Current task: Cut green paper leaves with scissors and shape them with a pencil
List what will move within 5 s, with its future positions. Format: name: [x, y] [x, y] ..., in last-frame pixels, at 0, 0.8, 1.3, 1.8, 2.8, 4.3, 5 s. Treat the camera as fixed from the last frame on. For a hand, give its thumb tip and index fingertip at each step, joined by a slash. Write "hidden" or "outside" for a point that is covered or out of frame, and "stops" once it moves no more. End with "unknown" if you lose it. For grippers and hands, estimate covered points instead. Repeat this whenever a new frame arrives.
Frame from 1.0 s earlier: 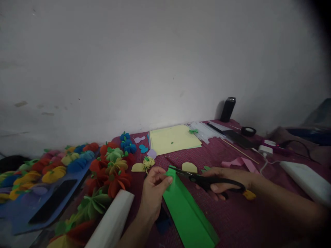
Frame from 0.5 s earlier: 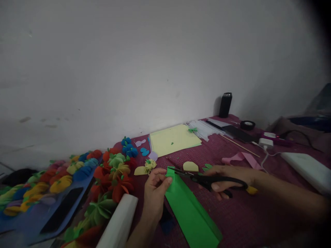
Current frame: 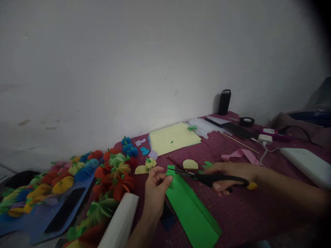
black-handled scissors: [206, 178] [203, 179] [195, 166] [188, 154] [175, 163] hidden [201, 198]
left hand: [171, 176]/[163, 170] [174, 178]/[171, 177] [172, 176]/[168, 176] [166, 170]/[164, 170] [169, 175]/[168, 173] [163, 169]/[163, 173] [165, 170]/[165, 175]
right hand: [214, 190]/[208, 189] [213, 195]/[197, 185] unknown

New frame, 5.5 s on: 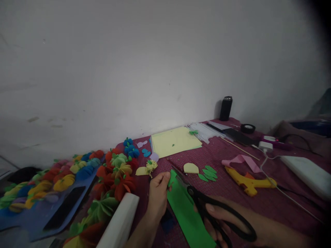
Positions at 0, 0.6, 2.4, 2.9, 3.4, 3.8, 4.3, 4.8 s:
black-handled scissors: [200, 198] [200, 165] hidden hidden [223, 210] stops
small green paper piece: [172, 176] [171, 177] [172, 180] [174, 183] [176, 185] [175, 185] stops
left hand: [170, 173]/[173, 178] [170, 173]/[171, 179] [174, 182]/[171, 183] [170, 180]/[174, 180] [171, 181]/[174, 180] [169, 182]/[175, 182] [173, 192]/[176, 179] [177, 194]/[174, 184]
right hand: [206, 205]/[203, 224] [193, 185]/[194, 174] unknown

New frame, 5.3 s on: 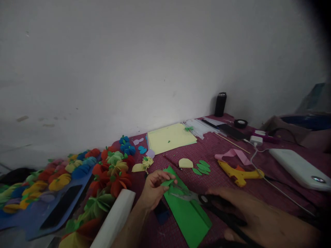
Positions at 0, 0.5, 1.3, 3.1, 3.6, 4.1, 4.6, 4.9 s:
black-handled scissors: [211, 202] [211, 203] [212, 203] [216, 201] [217, 196] [193, 156] [182, 155] [179, 156]
small green paper piece: [168, 183] [168, 184] [168, 184] [180, 188] [179, 188] [167, 172] [163, 171] [168, 172]
left hand: [171, 189]/[168, 180] [171, 188]/[168, 180] [172, 187]/[168, 180] [182, 190]/[183, 195] [181, 189]/[180, 194] [168, 173]/[167, 169] [165, 170]/[165, 173] [169, 172]/[167, 176]
right hand: [228, 237]/[207, 197] [230, 235]/[210, 197] [232, 236]/[209, 196] [234, 222]/[216, 212] [234, 215]/[221, 210] [198, 162]/[197, 154] [192, 158]/[184, 151] [188, 157]/[180, 155]

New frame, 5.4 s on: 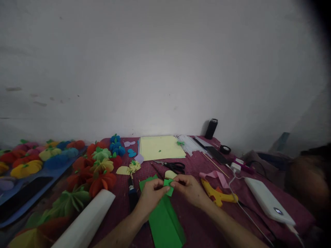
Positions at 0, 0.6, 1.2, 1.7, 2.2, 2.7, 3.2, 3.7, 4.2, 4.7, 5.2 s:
small green paper piece: [169, 185] [187, 182] [184, 184] [181, 179] [177, 189] [177, 189] [180, 190] [180, 189] [179, 192] [180, 189] [180, 192]
small green paper piece: hidden [174, 195] [173, 193] [170, 190] hidden hidden hidden hidden [171, 187] stops
left hand: [171, 187]/[165, 192] [177, 191]/[175, 196] [174, 190]/[173, 192] [173, 183]/[170, 176] [176, 182]/[176, 186] [176, 186]/[174, 188] [178, 188]/[177, 190] [178, 187]/[178, 192] [179, 192]/[181, 195] [178, 187]/[179, 191] [181, 187]/[182, 196]
right hand: [171, 184]/[174, 192] [190, 174]/[189, 178] [186, 178]/[187, 182] [187, 177]/[186, 178] [185, 189]/[182, 184] [181, 189]/[181, 191] [184, 189]/[183, 191] [186, 190]/[184, 192] [186, 198]/[180, 198] [183, 186]/[181, 190] [182, 188]/[184, 195]

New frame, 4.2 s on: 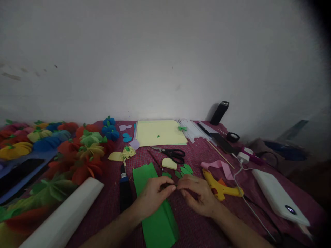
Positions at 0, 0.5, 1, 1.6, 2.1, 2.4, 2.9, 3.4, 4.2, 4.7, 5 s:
small green paper piece: [176, 186] [177, 182] [176, 186] [177, 188] [176, 185] [176, 187] [179, 184] [172, 188] [175, 180] [170, 175] [169, 174]
left hand: [175, 186]/[177, 189] [175, 181]/[176, 184] [178, 182]/[178, 190] [178, 188]/[177, 196] [177, 185]/[177, 193] [177, 187]/[177, 194] [174, 182]/[174, 181] [176, 182]/[173, 189] [177, 183]/[172, 182] [171, 177]/[166, 176] [169, 174]/[166, 178]
right hand: [183, 193]/[176, 194] [181, 180]/[178, 183] [179, 182]/[181, 188] [177, 186]/[178, 191] [177, 183]/[179, 188] [179, 184]/[179, 188] [186, 179]/[185, 183] [187, 169]/[185, 179] [185, 173]/[181, 179] [172, 179]/[173, 186] [173, 180]/[174, 186]

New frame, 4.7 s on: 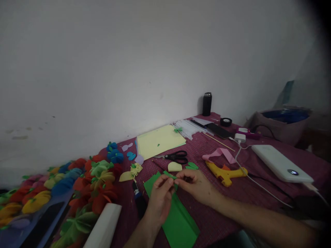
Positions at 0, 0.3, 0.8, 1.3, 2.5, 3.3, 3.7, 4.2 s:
black-handled scissors: [174, 157] [174, 157] [174, 157] [172, 157] [192, 197] stops
small green paper piece: [173, 178] [172, 178] [168, 175] [158, 175] [161, 181] stops
left hand: [173, 180]/[170, 180] [171, 177]/[171, 181] [169, 175]/[168, 176] [158, 170]/[157, 172] [162, 175]/[162, 176] stops
right hand: [175, 181]/[178, 187] [177, 182]/[179, 187] [170, 183]/[173, 188] [179, 158]/[172, 153] [195, 213]/[180, 198] [192, 214]/[182, 201] [192, 211]/[182, 198] [191, 212]/[181, 195]

